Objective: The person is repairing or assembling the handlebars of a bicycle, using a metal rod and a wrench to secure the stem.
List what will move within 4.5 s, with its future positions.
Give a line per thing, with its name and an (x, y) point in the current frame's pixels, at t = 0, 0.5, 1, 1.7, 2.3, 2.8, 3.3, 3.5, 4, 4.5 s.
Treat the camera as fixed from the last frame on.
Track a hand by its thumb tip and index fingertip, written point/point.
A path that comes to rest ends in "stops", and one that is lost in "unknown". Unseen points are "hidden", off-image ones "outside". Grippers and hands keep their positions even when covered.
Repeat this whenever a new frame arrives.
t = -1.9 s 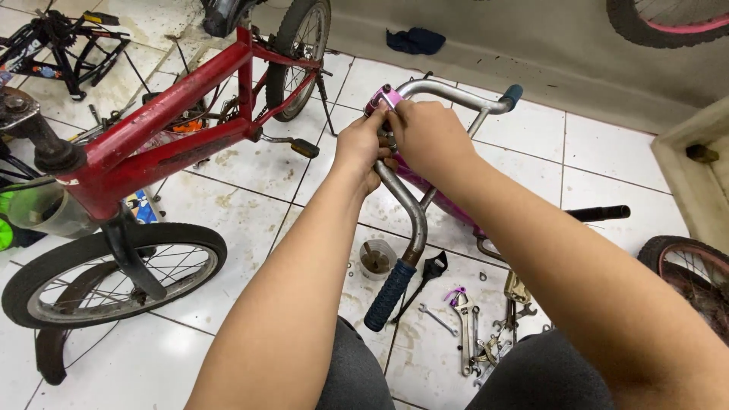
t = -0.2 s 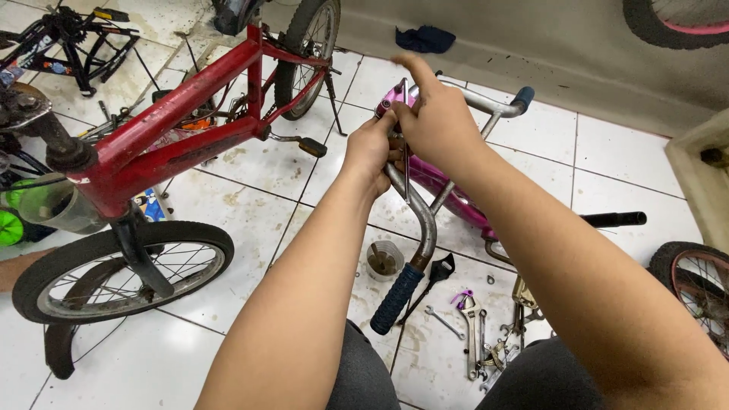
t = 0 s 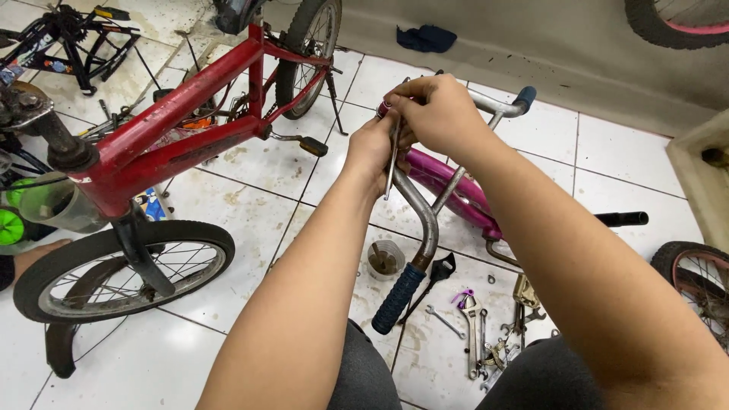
long silver hex key: (394, 148) (396, 143) (382, 142) (434, 41) (439, 81) (395, 147) (375, 149) (351, 114) (425, 54) (440, 127)
right hand: (396, 103)/(391, 106) (412, 117)/(401, 106) (403, 110)/(392, 101) (415, 61)/outside (442, 97)/(433, 80) (416, 140)/(398, 127) (405, 114)/(390, 110) (391, 101)/(381, 98) (421, 49)/(417, 52) (449, 126)/(438, 126)

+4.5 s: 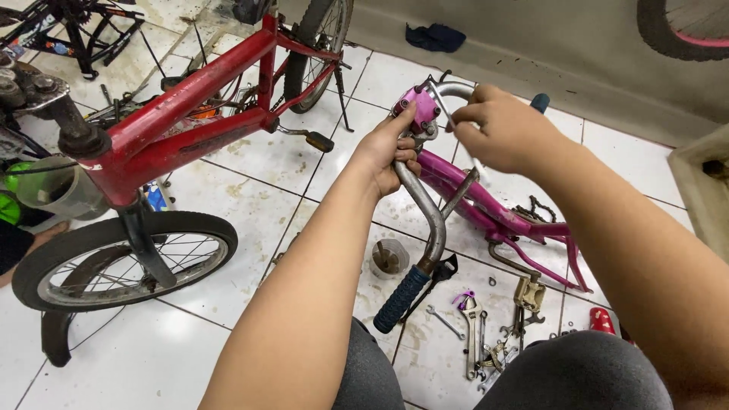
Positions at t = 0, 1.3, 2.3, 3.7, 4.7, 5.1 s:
long silver hex key: (454, 125) (437, 51) (413, 163) (438, 31) (427, 138) (433, 130)
silver handlebar with blue grips: (458, 190) (462, 186) (460, 193) (466, 184) (481, 158) (483, 153)
right hand: (464, 125)/(452, 125) (424, 39)/(437, 41) (425, 152)/(426, 136) (433, 40)/(425, 34) (414, 164)/(420, 184) (426, 161)/(431, 183)

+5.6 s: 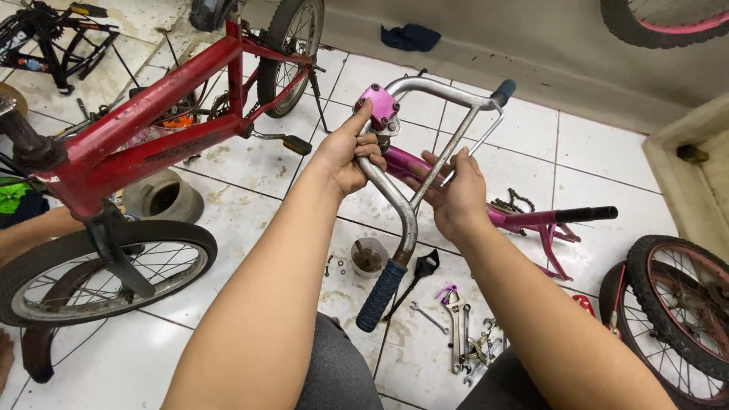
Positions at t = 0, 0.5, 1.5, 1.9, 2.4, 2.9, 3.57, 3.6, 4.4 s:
long silver hex key: (476, 146) (484, 65) (438, 65) (421, 141) (418, 139) (421, 132) (416, 134) (416, 134) (429, 107)
silver handlebar with blue grips: (447, 154) (434, 137) (372, 94) (375, 93) (376, 90) (372, 87) stops
left hand: (367, 98)/(364, 125) (376, 106)/(351, 111) (354, 173)/(343, 101) (353, 158)/(332, 102) (357, 157)/(341, 93) (353, 154)/(341, 88) (347, 157)/(341, 90) stops
right hand: (469, 150)/(454, 161) (466, 108)/(448, 124) (434, 111)/(415, 118) (440, 163)/(428, 154) (433, 162)/(425, 143) (439, 162)/(432, 139) (438, 167)/(429, 138) (437, 168)/(428, 138) (458, 109)/(443, 102)

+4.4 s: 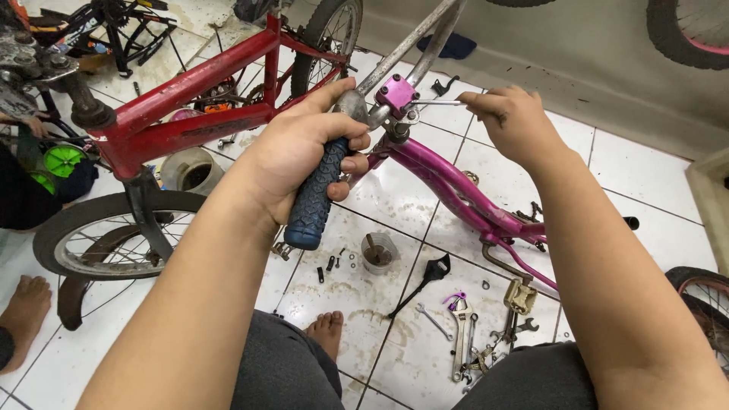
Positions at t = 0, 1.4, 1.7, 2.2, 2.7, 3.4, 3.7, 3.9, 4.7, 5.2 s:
long silver hex key: (447, 104) (392, 118) (389, 127) (458, 98) (470, 81) (452, 81) (456, 76) (461, 68) (425, 111) (366, 148)
silver handlebar with blue grips: (385, 66) (375, 76) (375, 75) (373, 75) (375, 75) (375, 76) (383, 74) (398, 69) (404, 57) (397, 59)
right hand: (475, 107)/(461, 100) (361, 161)/(372, 128) (364, 160)/(392, 124) (449, 103)/(456, 87) (451, 89)/(433, 85) (449, 93)/(426, 91) (444, 87)/(421, 86) (444, 93)/(420, 92) (424, 128)/(418, 107) (391, 111)/(406, 108)

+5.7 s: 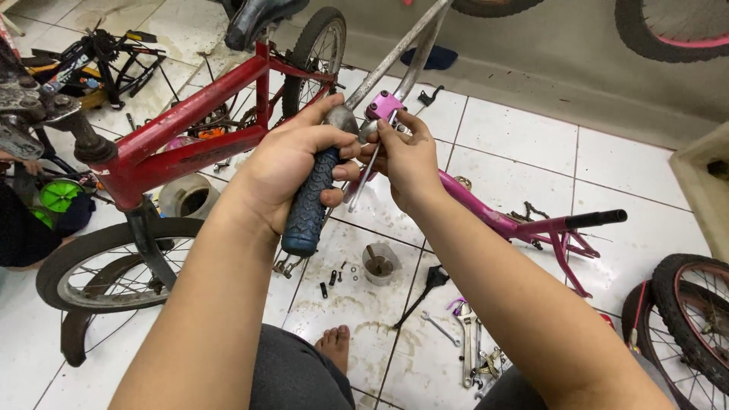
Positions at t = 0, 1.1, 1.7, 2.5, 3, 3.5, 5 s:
long silver hex key: (368, 169) (448, 100) (416, 111) (457, 70) (440, 107) (440, 68) (418, 98)
silver handlebar with blue grips: (376, 75) (378, 74) (398, 59) (395, 62) (385, 66) stops
right hand: (385, 123)/(396, 115) (419, 113)/(407, 113) (426, 113)/(404, 111) (430, 108)/(401, 110) (427, 119)/(402, 118) (426, 105)/(397, 109) (420, 108)/(418, 104)

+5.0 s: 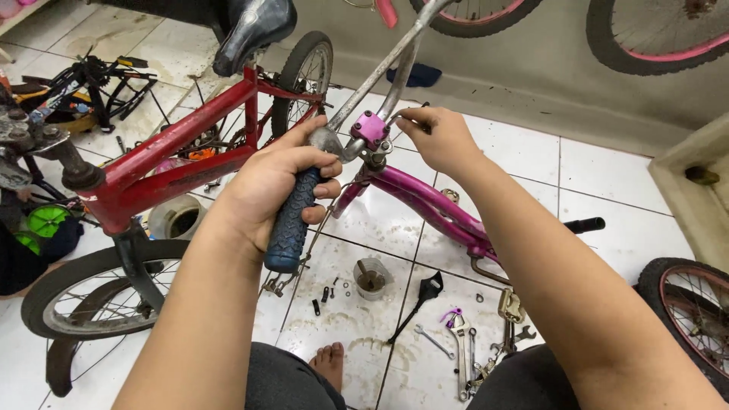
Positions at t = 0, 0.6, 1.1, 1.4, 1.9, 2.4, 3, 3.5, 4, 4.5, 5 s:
long silver hex key: (401, 115) (438, 120) (436, 109) (404, 126) (364, 184) (365, 177) (376, 175) (429, 131) (429, 97) (429, 85) (427, 82)
right hand: (402, 125)/(401, 120) (398, 123)/(393, 117) (404, 122)/(390, 117) (397, 131)/(394, 123) (376, 134)/(382, 135) (376, 134)/(392, 130) (380, 123)/(383, 105) (403, 132)/(393, 127) (414, 117)/(397, 121) (414, 114)/(391, 118) (410, 117)/(388, 119)

